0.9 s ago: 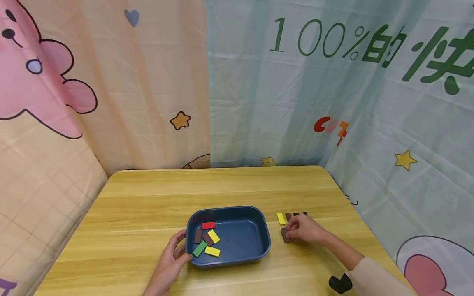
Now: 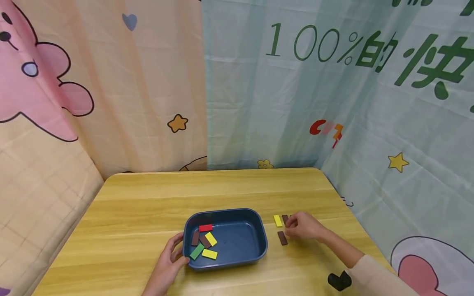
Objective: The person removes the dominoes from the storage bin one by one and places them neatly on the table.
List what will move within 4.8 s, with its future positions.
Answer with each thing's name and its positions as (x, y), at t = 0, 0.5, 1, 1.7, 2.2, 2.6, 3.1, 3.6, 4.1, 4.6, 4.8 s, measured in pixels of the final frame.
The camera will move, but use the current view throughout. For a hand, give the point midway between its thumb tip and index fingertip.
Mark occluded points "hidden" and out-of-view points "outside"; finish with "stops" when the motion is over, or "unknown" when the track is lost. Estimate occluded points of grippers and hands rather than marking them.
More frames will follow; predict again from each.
yellow domino: (210, 238) (210, 238) (210, 238) (210, 238) (210, 238) (211, 239) (211, 237) (211, 233) (214, 227) (230, 221) (236, 218)
right hand: (285, 233) (274, 219) (249, 219) (223, 230) (209, 238) (208, 242) (208, 242) (209, 236) (211, 228) (226, 222) (232, 219)

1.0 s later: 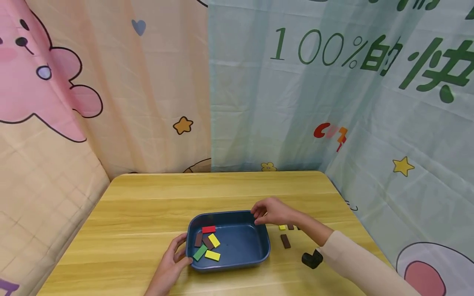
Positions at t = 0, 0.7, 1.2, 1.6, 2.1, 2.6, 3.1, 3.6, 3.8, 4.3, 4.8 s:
yellow domino: (214, 240) (214, 240) (214, 240) (214, 240) (214, 238) (214, 234) (217, 227) (233, 222) (239, 219) (255, 215) (275, 219)
right hand: (252, 220) (226, 231) (212, 239) (211, 243) (211, 242) (212, 237) (214, 229) (229, 223) (235, 220) (252, 216) (272, 219)

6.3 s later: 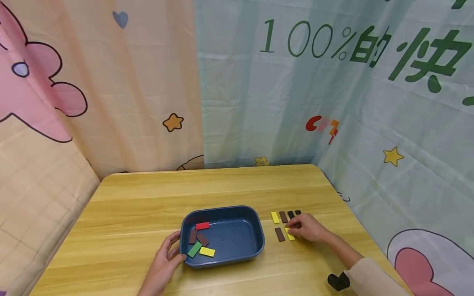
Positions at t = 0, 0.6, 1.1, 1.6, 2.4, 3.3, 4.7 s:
yellow domino: (207, 252) (207, 252) (207, 252) (207, 252) (207, 252) (207, 252) (208, 240)
right hand: (286, 233) (286, 226) (276, 219) (257, 215) (222, 220) (203, 245) (210, 241)

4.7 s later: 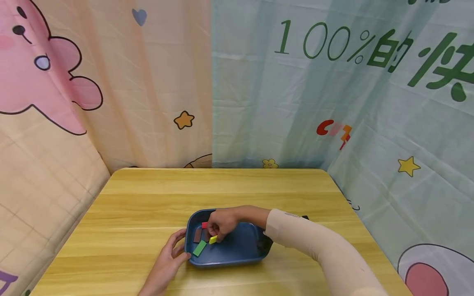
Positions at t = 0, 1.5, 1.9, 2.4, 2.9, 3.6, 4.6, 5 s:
yellow domino: (213, 239) (255, 215) (272, 217) (297, 223) (307, 235) (307, 239) stops
right hand: (215, 241) (255, 218) (273, 220) (296, 226) (306, 237) (307, 242) (305, 231) (293, 226)

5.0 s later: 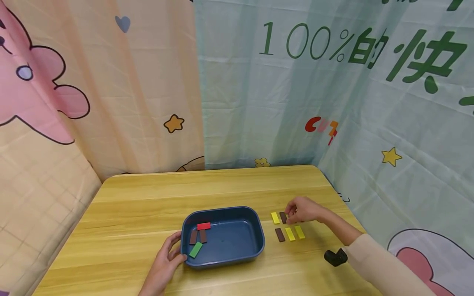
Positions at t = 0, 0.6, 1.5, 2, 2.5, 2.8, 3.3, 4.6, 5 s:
brown domino: (203, 236) (203, 236) (203, 236) (203, 236) (203, 236) (203, 236) (202, 235) (204, 224) (217, 222)
right hand: (286, 221) (268, 218) (232, 218) (216, 225) (204, 231) (201, 236) (199, 240) (201, 227) (211, 222)

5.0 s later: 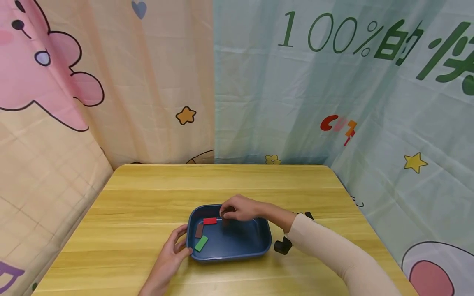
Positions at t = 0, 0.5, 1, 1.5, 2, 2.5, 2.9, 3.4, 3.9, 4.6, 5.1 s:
brown domino: (225, 219) (241, 214) (252, 212) (271, 209) (295, 216) (320, 233) (320, 233) (320, 234) (320, 235) (320, 235) hidden
right hand: (219, 218) (234, 213) (245, 210) (265, 207) (290, 212) (314, 231) (315, 231) (315, 230) (317, 223) (289, 213) (264, 213)

